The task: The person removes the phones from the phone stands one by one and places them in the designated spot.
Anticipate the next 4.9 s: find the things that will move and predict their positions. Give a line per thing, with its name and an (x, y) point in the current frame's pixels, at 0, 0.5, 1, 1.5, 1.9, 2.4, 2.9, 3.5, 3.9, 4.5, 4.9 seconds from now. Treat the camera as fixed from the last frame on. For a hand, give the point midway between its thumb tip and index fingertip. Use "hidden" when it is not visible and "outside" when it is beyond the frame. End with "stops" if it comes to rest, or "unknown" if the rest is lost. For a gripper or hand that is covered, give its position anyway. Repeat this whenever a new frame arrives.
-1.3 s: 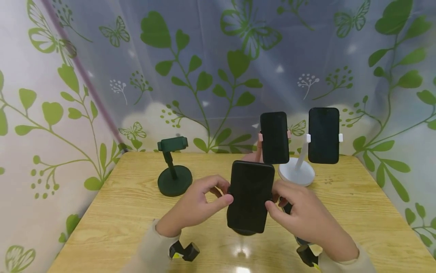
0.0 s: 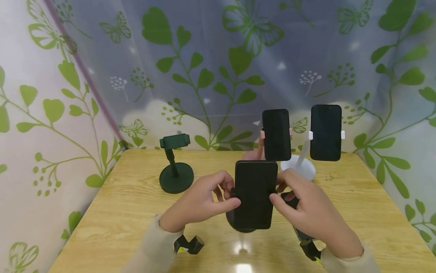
left hand: (235, 193) (236, 195) (239, 195) (238, 196) (238, 196) (238, 198) (234, 198) (242, 195) (245, 199) (242, 199) (240, 200)
right hand: (268, 187) (253, 167) (233, 167) (237, 171) (240, 169) (241, 168) (238, 169) (239, 169) (239, 170) (238, 172) (239, 174)

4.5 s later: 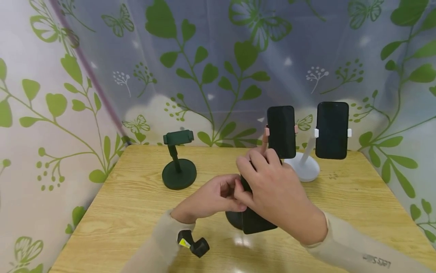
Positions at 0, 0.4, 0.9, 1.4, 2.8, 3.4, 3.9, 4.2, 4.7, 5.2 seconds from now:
black smartphone: (258, 199) (258, 201) (256, 202) (257, 205) (254, 211) (254, 212) (273, 222) (302, 225) (327, 226) (338, 222)
black phone stand: (238, 212) (239, 212) (237, 211) (237, 212) (237, 211) (238, 209) (245, 204) stops
left hand: (247, 197) (245, 198) (244, 199) (243, 199) (238, 190) (240, 188) (243, 189) stops
right hand: (243, 170) (244, 172) (241, 176) (241, 179) (238, 181) (240, 179) (269, 185) (304, 197) (329, 198) (341, 193)

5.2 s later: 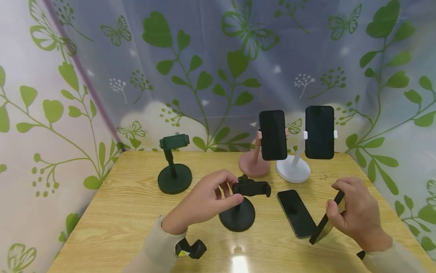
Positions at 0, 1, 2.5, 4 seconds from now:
black smartphone: (327, 217) (336, 221) (327, 218) (336, 214)
right hand: (328, 189) (317, 191) (309, 192) (289, 194)

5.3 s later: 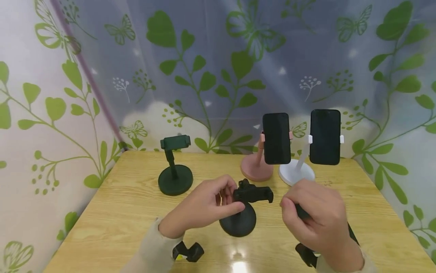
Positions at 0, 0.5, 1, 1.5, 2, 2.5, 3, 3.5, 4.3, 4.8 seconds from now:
black phone stand: (243, 208) (242, 206) (242, 200) (233, 177) (226, 171) (223, 167) (223, 161) stops
left hand: (239, 197) (239, 192) (238, 185) (227, 160) (220, 153) (215, 150) (215, 142) (224, 162) (219, 180) (221, 181)
right hand: (283, 198) (271, 206) (276, 202) (279, 196) (274, 190) (271, 181) (272, 165) (285, 154) (277, 153) (275, 153)

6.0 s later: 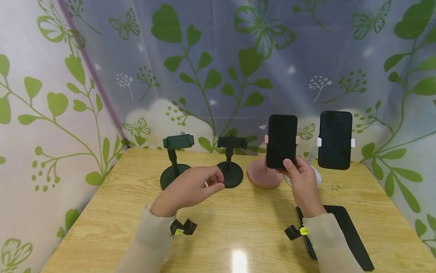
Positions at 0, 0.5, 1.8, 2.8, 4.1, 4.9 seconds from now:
pink phone stand: (265, 162) (268, 165) (252, 177) (229, 226) stops
black smartphone: (281, 142) (283, 141) (274, 148) (234, 196) (250, 215) (250, 215)
left hand: (224, 183) (224, 183) (223, 167) (227, 185) (245, 202) (229, 210)
right hand: (281, 155) (283, 154) (281, 166) (252, 205) (260, 199) (265, 205)

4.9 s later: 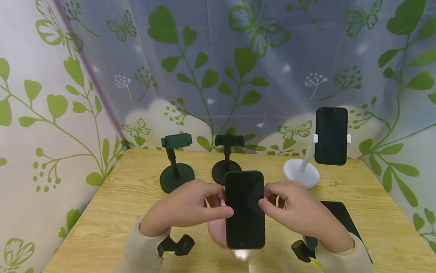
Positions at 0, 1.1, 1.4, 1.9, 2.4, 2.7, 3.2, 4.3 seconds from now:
pink phone stand: (226, 224) (230, 223) (232, 219) (232, 216) stops
black smartphone: (245, 209) (253, 211) (254, 206) stops
left hand: (226, 207) (233, 209) (234, 204) (236, 199) (236, 199) (237, 200) (238, 199) (240, 196)
right hand: (262, 201) (271, 205) (272, 200) (268, 194) (255, 167) (243, 170) (234, 172) (242, 173)

